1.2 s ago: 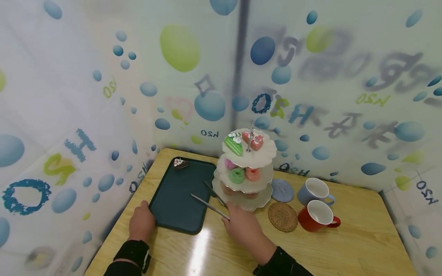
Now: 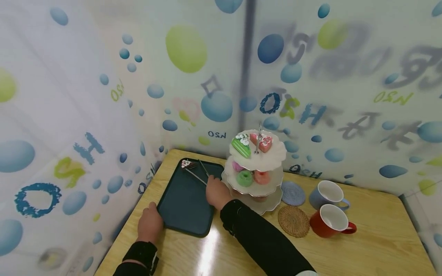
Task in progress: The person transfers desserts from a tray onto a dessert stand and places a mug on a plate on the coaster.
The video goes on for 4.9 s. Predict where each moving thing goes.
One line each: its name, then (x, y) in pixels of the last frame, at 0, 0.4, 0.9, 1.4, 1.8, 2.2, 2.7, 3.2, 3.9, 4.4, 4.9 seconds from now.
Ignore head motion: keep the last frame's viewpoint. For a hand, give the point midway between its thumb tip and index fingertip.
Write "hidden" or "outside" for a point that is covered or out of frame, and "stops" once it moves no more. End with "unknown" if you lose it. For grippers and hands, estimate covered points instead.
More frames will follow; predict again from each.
chocolate cake slice: (188, 164) (188, 164) (186, 168) (189, 171) (211, 174) (239, 163) (268, 152) (264, 154) stops
metal tongs: (202, 175) (193, 172) (194, 175) (202, 181) (231, 191) (269, 181) (294, 161) (286, 161) (267, 182) (217, 206) (200, 200)
right hand: (216, 182) (207, 178) (206, 181) (218, 190) (249, 202) (285, 191) (312, 173) (304, 171) (281, 197) (233, 223) (211, 212)

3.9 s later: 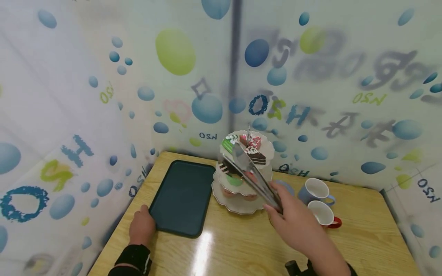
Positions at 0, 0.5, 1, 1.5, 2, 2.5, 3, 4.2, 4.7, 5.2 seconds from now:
metal tongs: (255, 179) (209, 205) (192, 200) (185, 199) (192, 194) (197, 193) stops
dark green tray: (182, 199) (182, 199) (182, 199) (182, 197) (184, 196) (186, 192) stops
round woven coaster: (283, 218) (283, 218) (283, 218) (283, 218) (283, 218) (283, 218) (283, 218) (283, 218) (280, 218) (268, 228)
left hand: (152, 212) (152, 211) (153, 211) (153, 210) (155, 208) (159, 202) (157, 202) (210, 238) (214, 245) (221, 246)
right hand: (269, 193) (225, 222) (202, 212) (194, 211) (196, 206) (211, 213) (265, 234) (286, 222) (281, 219) (269, 229)

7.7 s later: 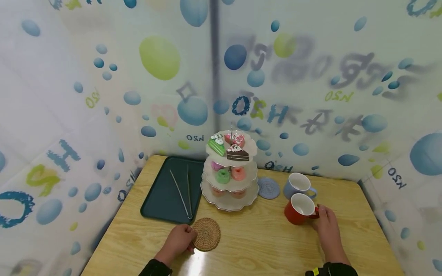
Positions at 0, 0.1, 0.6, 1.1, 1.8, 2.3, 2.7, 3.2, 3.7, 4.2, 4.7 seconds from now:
red mug: hidden (300, 209) (300, 207) (297, 210) (238, 233) (209, 226) (208, 225) stops

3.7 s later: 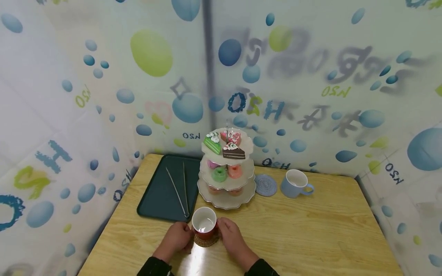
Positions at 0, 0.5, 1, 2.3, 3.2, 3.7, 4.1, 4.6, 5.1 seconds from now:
round blue coaster: (265, 186) (265, 186) (265, 186) (246, 233) (241, 230) stops
light blue mug: (294, 184) (294, 184) (294, 184) (294, 184) (294, 184) (294, 184) (294, 184) (294, 185) (293, 194)
left hand: (196, 234) (197, 234) (198, 241) (242, 244) (238, 239) stops
right hand: (224, 225) (259, 214) (272, 197) (247, 249) (249, 250) (311, 207) (325, 189) (314, 182) (315, 199)

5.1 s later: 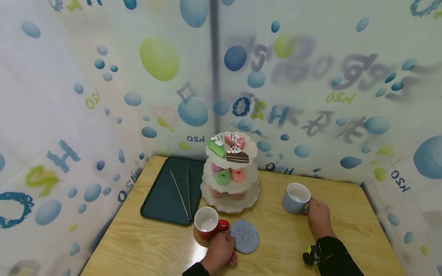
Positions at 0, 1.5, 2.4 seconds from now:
light blue mug: (296, 199) (246, 231) (244, 227)
right hand: (319, 204) (267, 234) (262, 228)

